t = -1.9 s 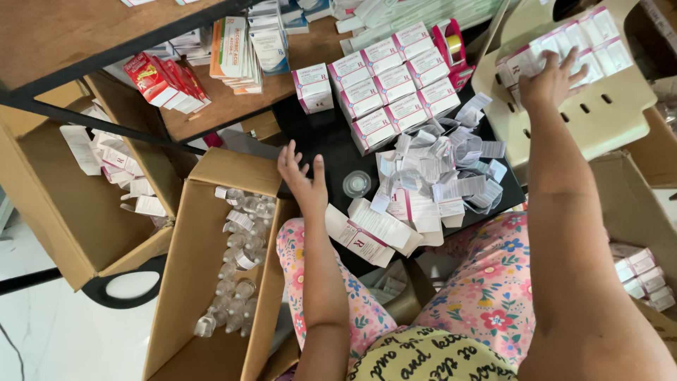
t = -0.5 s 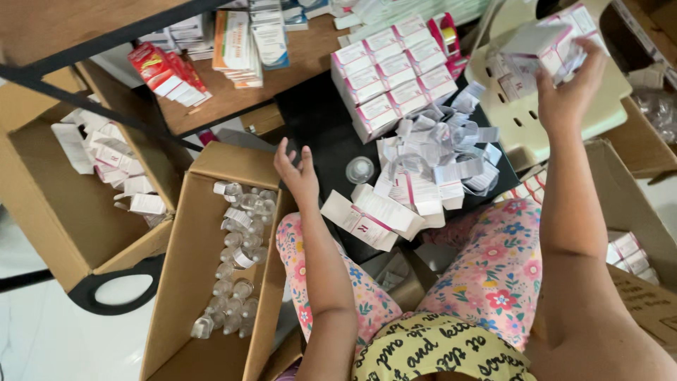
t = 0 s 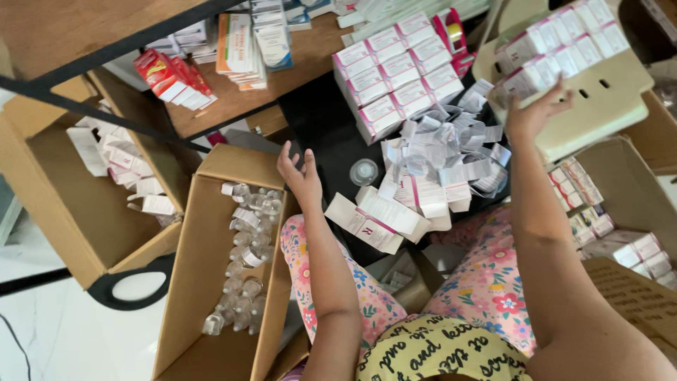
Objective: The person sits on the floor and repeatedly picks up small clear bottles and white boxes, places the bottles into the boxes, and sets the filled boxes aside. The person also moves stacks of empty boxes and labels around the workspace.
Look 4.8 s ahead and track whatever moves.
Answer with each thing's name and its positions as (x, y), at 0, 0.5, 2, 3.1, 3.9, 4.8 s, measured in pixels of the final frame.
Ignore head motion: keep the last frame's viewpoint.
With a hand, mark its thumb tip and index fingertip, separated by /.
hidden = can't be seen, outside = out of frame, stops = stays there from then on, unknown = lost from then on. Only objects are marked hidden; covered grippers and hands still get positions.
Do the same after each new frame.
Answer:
white and pink medicine box: (352, 61) (350, 69) (502, 59) (509, 59) stops
white and pink medicine box: (365, 89) (365, 89) (365, 89) (343, 95) (621, 99) (609, 74)
right hand: (514, 99)/(565, 74) (361, 74)/(359, 58) (507, 61)/(530, 42) (355, 91)/(334, 73) (610, 109)/(637, 92) (398, 130)/(379, 101)

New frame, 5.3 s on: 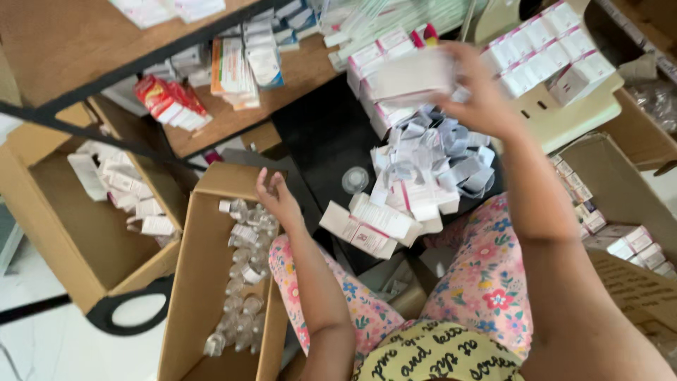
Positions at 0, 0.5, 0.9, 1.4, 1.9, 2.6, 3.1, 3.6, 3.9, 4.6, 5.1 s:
white and pink medicine box: (413, 77) (551, 95) (547, 100) (550, 99) (552, 86) stops
white and pink medicine box: (394, 114) (394, 114) (394, 114) (394, 114) (394, 114) (372, 112) (563, 96) (531, 100) stops
left hand: (278, 175)/(265, 171) (292, 166)/(279, 160) (292, 167)/(278, 160) (292, 168)/(279, 162) (290, 168)/(275, 163) (277, 177)/(263, 172) (279, 173)/(265, 169) (280, 172)/(267, 167) (279, 173)/(265, 168) (281, 171)/(268, 167) (276, 174)/(262, 170)
right hand: (439, 104)/(449, 55) (546, 94)/(572, 76) (532, 106)/(604, 94) (536, 99)/(598, 87) (460, 101)/(470, 78) (365, 124)/(373, 88) (568, 101)/(599, 84) (521, 107)/(564, 91) (538, 110)/(538, 91) (519, 95)/(533, 71) (423, 92)/(452, 61)

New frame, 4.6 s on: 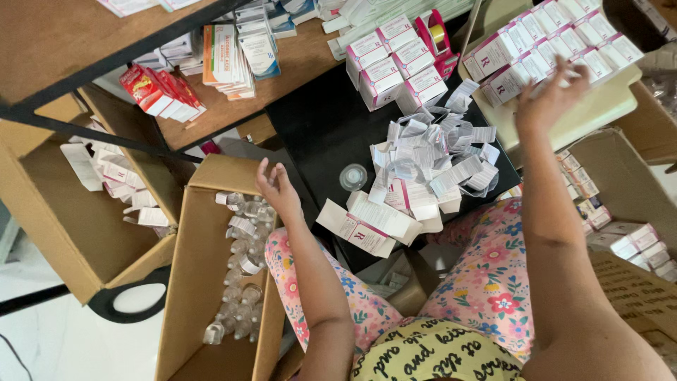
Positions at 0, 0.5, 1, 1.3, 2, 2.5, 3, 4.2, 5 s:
white and pink medicine box: (422, 90) (435, 84) (556, 103) (545, 100) (521, 98) stops
left hand: (279, 165)/(266, 160) (274, 168)/(259, 163) (275, 166)/(263, 160) (273, 167)/(261, 161) (274, 165)/(262, 160) (294, 160)/(281, 152) (322, 173)/(303, 164) (301, 155)/(276, 155) (297, 157)/(270, 153)
right hand: (535, 85)/(553, 60) (431, 81)/(463, 48) (564, 95)/(593, 95) (552, 98)/(584, 92) (530, 118)/(561, 111) (533, 128)/(543, 128) (572, 97)/(572, 87) (582, 71)/(591, 55) (600, 39)/(628, 17)

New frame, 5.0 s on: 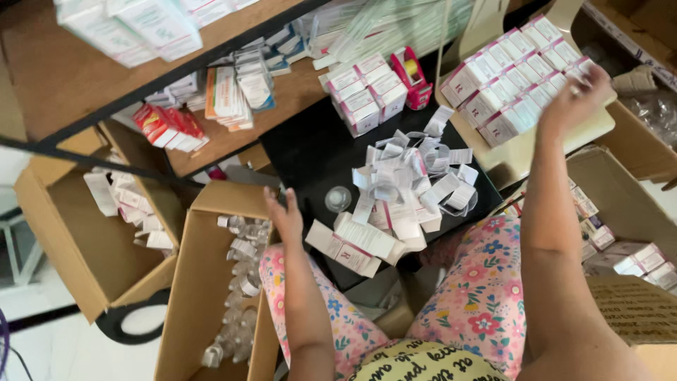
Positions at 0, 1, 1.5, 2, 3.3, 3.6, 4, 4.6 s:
white and pink medicine box: (360, 112) (365, 122) (535, 15) (589, 11) (573, 7) stops
white and pink medicine box: (345, 85) (345, 85) (345, 85) (345, 85) (345, 85) (338, 94) (514, 4) (594, 39)
left hand: (289, 188)/(264, 185) (285, 187)/(266, 182) (325, 157)/(315, 142) (325, 159)/(316, 144) (323, 167)/(312, 151) (319, 160)/(309, 145) (322, 162)/(312, 146) (321, 166)/(312, 149)
right hand: (573, 76)/(597, 56) (377, 137)/(363, 108) (543, 37)/outside (571, 21)/outside (481, 38)/(490, 28) (343, 98)/(322, 89) (512, 43)/(546, 2) (567, 63)/(600, 29)

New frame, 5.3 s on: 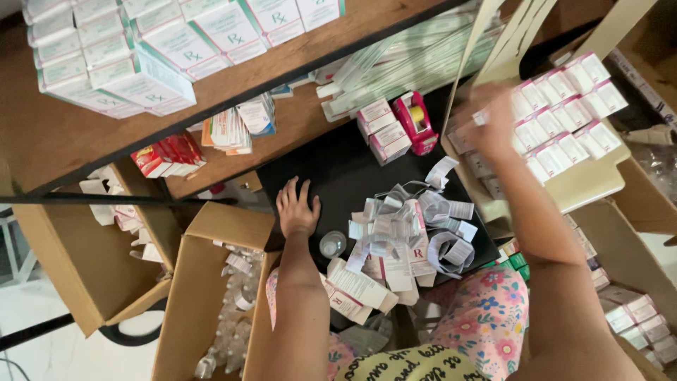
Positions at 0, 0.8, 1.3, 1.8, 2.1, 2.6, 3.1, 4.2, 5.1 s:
white and pink medicine box: (389, 143) outside (626, 100) stops
white and pink medicine box: (376, 117) (376, 117) (376, 117) (378, 114) (381, 119) (643, 147) (631, 129) (593, 146) (593, 146)
left hand: (317, 198)/(307, 181) (316, 194)/(307, 178) (317, 196)/(308, 180) (316, 192)/(308, 175) (316, 191)/(307, 175) (319, 187)/(310, 171) (318, 191)/(309, 175) (320, 176)/(310, 160) (305, 236)/(292, 225)
right hand: (466, 118)/(476, 97) (652, 114)/outside (620, 90)/(636, 80) (403, 142)/(388, 111) (389, 135)/(385, 102) (633, 160)/outside (615, 136)/(656, 101) (534, 351)/(530, 316) outside

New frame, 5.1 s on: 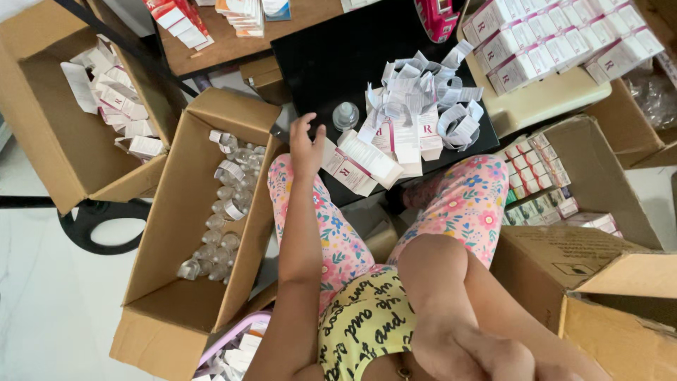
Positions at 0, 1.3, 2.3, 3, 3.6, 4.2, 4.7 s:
unsealed white and pink carton: (359, 163) (342, 127) (369, 161) (362, 159) (306, 126) (334, 46) (337, 50)
left hand: (324, 128)/(313, 115) (351, 147)/(329, 116) (375, 164)/(366, 126) (357, 145)/(347, 118) (276, 125)/(303, 112) (288, 119)/(298, 115) (350, 132)/(340, 134)
right hand: (365, 286)/(352, 274) (352, 170)/(364, 143) (392, 113)/(391, 105) (382, 141)/(378, 112) (339, 158)/(341, 121) (338, 76)/(347, 25) (391, 116)/(395, 99)

